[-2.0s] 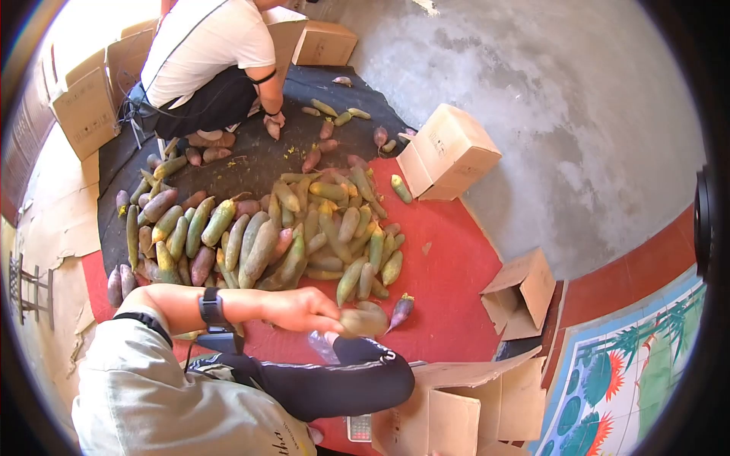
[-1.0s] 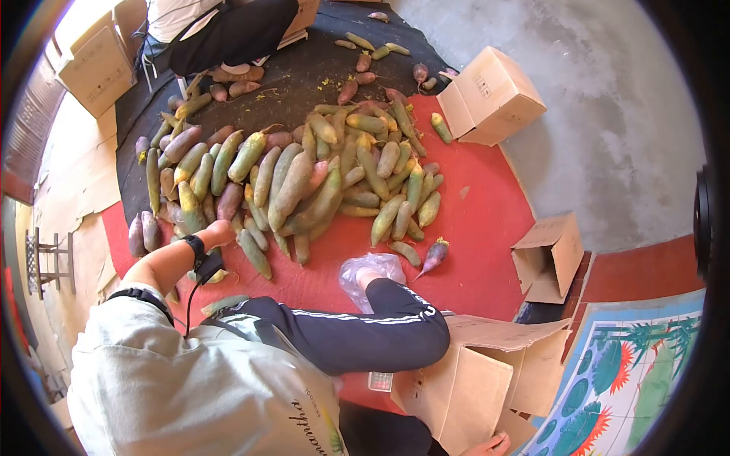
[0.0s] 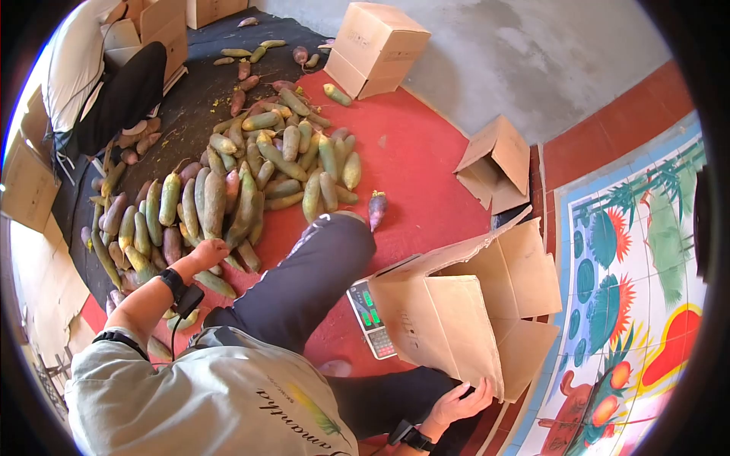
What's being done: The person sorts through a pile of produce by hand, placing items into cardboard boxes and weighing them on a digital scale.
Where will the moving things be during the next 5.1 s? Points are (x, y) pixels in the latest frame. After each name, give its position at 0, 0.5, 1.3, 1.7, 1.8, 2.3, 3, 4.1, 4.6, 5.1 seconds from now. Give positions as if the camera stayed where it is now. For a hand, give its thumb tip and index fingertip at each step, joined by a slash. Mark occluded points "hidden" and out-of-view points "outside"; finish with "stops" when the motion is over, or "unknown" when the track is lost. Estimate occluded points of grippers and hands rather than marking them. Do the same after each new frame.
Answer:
large green radish with yellow end: (139, 264) (139, 264) (139, 264) (139, 264) (139, 264) (139, 264) (139, 264) (162, 262) (161, 211) (156, 200)
large open cardboard box: (462, 308) (458, 310) (471, 307) (469, 305) (468, 304) (469, 301) (463, 295) (465, 293) (463, 294) (461, 287)
left hand: (226, 253)/(226, 251) (228, 211)/(232, 204) (252, 235)/(255, 227) (250, 239)/(252, 231) (243, 243)/(244, 235) (196, 261)/(195, 256) (173, 283)/(174, 277) (167, 254)/(156, 242) (167, 232)/(166, 225) (201, 280)/(195, 268)
right hand: (472, 383)/(485, 379) (454, 380)/(465, 374) (452, 378)/(457, 373) (451, 375)/(456, 371) (450, 373)/(455, 370) (449, 371)/(452, 366) (442, 361)/(447, 359) stops

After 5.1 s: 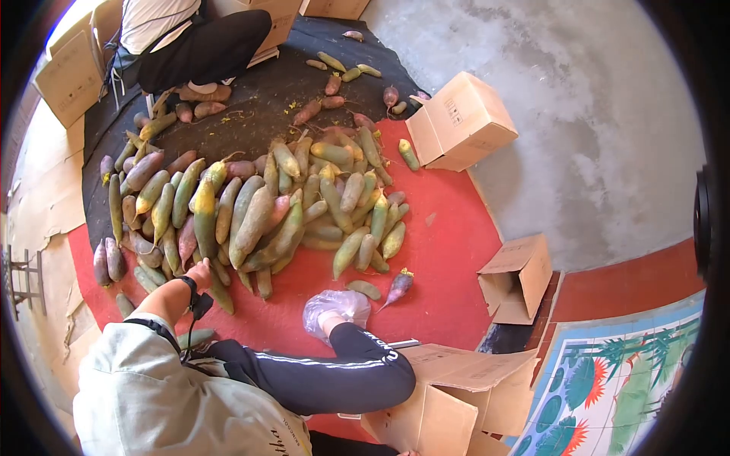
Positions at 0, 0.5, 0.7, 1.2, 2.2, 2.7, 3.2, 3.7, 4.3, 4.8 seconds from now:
slender green radish: (219, 292) (228, 304) (229, 298) (223, 223) hidden hidden hidden hidden hidden hidden
left hand: (207, 283)/(205, 266) (226, 294)/(214, 289) (232, 296)/(225, 284) (228, 216)/(223, 198) unknown

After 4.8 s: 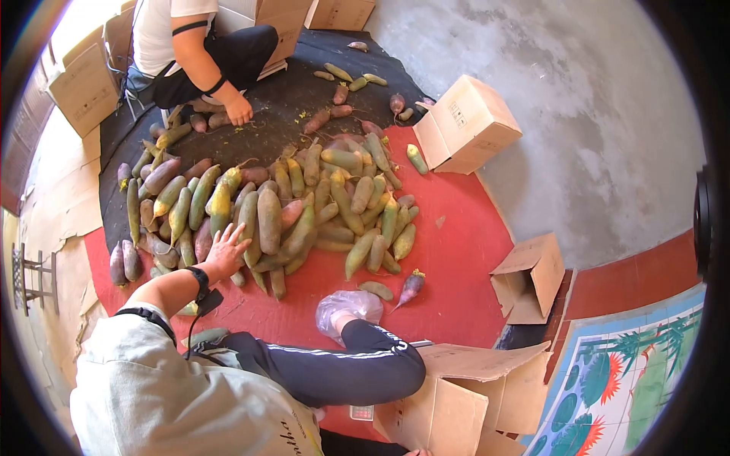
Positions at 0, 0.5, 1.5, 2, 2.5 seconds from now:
pale green tapered radish: (179, 213) (179, 213) (183, 215) (236, 179) (402, 370)
left hand: (238, 263)/(247, 239) (184, 269)/(183, 252) (192, 242)/(185, 248) (232, 210)/(232, 228) (362, 349)/(337, 361)
right hand: (418, 450)/(421, 449) (415, 450)/(419, 450) (417, 447)/(419, 447) (420, 447)/(423, 445) (422, 441)/(447, 437)

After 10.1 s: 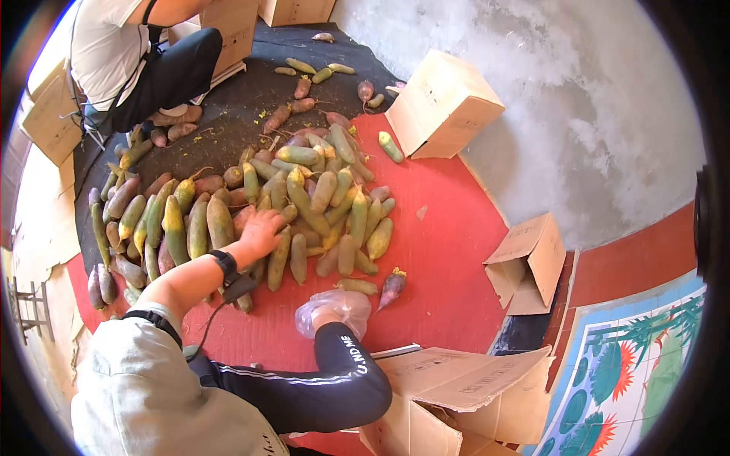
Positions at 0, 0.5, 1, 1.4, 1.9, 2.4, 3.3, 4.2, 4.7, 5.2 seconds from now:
large open cardboard box: (456, 401) (456, 401) (456, 401) (446, 425) (448, 425) (449, 425) (453, 419) stops

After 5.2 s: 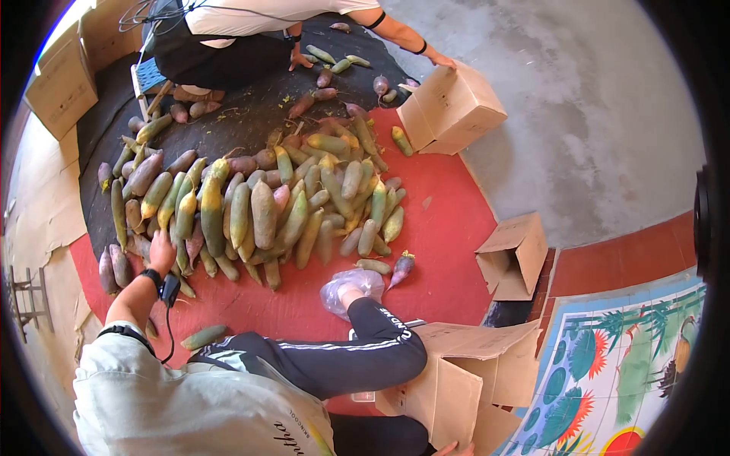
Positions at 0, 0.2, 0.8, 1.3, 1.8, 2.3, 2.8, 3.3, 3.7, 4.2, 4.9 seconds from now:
short gray-brown radish: (143, 246) (143, 246) (143, 246) (195, 274) (271, 198) (293, 194) (293, 194) hidden hidden hidden hidden
large open cardboard box: (462, 378) (463, 379) (460, 380) (460, 379) (461, 380) (466, 379) (467, 379) (470, 386) stops
left hand: (172, 245)/(168, 236) (177, 287)/(175, 279) (174, 286)/(173, 280) (196, 268)/(202, 257) (257, 199)/(259, 176) (282, 165)/(272, 123) (293, 174)/(286, 132) (401, 239)/(416, 204) (439, 305)/(458, 272) (413, 288)/(442, 266) (424, 299)/(448, 278)
right hand: (457, 441)/(471, 444) (457, 442)/(470, 444) (455, 442)/(470, 444) (456, 440)/(472, 442) (459, 441)/(472, 443) (459, 441)/(473, 443) (460, 441)/(473, 443) (462, 448)/(473, 447) (467, 455)/(479, 453) (457, 453)/(465, 453) outside

